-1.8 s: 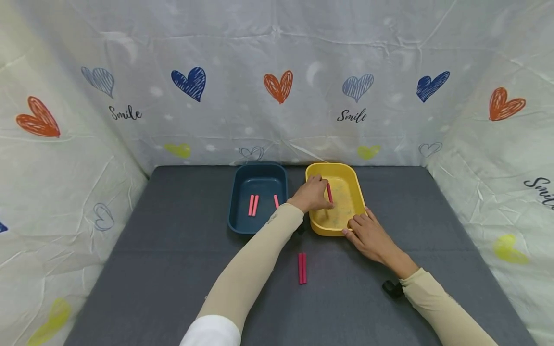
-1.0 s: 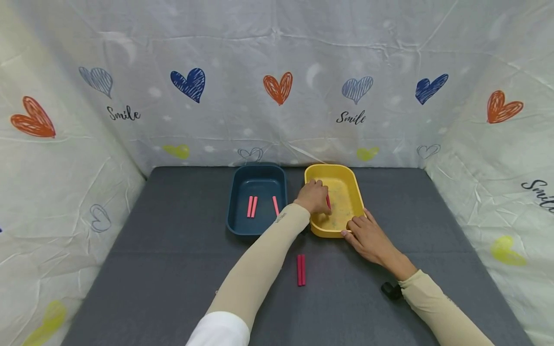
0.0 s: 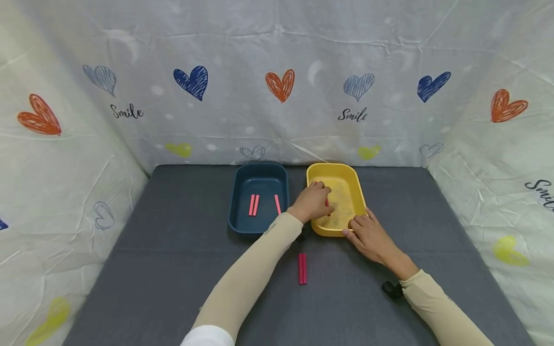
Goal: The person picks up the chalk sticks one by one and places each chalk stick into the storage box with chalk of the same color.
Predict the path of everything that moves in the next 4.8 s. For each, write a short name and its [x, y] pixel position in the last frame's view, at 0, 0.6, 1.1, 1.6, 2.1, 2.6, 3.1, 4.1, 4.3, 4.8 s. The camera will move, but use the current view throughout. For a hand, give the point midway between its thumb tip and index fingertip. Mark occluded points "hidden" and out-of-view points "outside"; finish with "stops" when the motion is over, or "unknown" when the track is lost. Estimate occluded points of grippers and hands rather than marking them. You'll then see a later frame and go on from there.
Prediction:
left hand: [314, 199] [313, 199] [309, 206] [307, 214] [298, 231] [296, 244] [290, 250] [286, 259] [285, 259] [286, 264]

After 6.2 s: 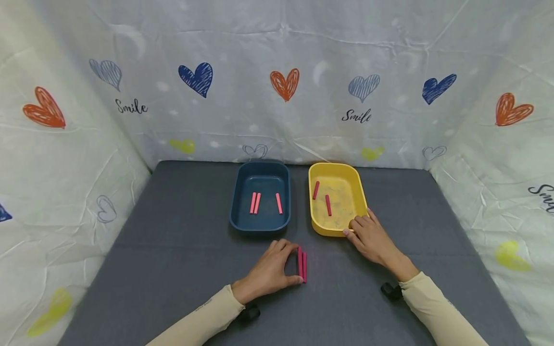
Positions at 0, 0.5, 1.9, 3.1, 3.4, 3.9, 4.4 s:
dark red chalk stick: [300, 263] [307, 253] [319, 200] [331, 190] stops
left hand: [285, 261] [292, 253] [302, 200] [315, 190] [317, 190] [316, 189] [315, 194]

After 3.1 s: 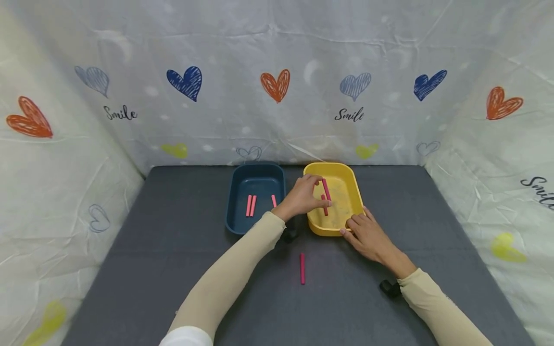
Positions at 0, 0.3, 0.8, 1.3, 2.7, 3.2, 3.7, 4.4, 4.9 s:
dark red chalk stick: [326, 190] [330, 190] [328, 189] [327, 191] [329, 206] [328, 204] stops
left hand: [310, 191] [313, 191] [311, 189] [311, 194] [314, 191] [317, 193] [315, 198] [305, 210] [297, 221]

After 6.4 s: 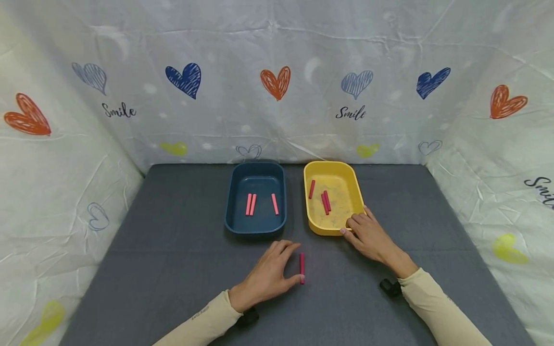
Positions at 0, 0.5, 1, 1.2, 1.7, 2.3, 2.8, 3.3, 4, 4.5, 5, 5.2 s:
dark red chalk stick: [302, 268] [302, 268] [302, 268] [302, 268] [302, 268] [302, 268] [300, 265] [305, 255] [305, 228] [308, 214] [314, 204] [315, 200]
left hand: [286, 258] [284, 261] [285, 263] [285, 264] [286, 265] [285, 265] [285, 263] [289, 254] [289, 228] [292, 213] [298, 206] [300, 201]

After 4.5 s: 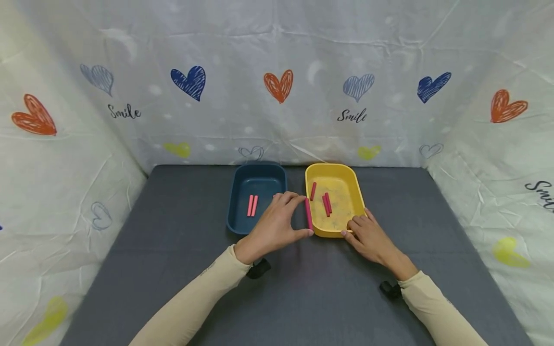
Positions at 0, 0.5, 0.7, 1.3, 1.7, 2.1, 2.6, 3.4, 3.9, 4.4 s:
dark red chalk stick: [309, 214] [315, 205] [317, 201] [326, 193] [331, 187] [333, 185] [336, 192] [334, 199] [343, 204] [343, 204]
left hand: [293, 214] [299, 207] [301, 202] [309, 194] [313, 188] [316, 187] [319, 195] stops

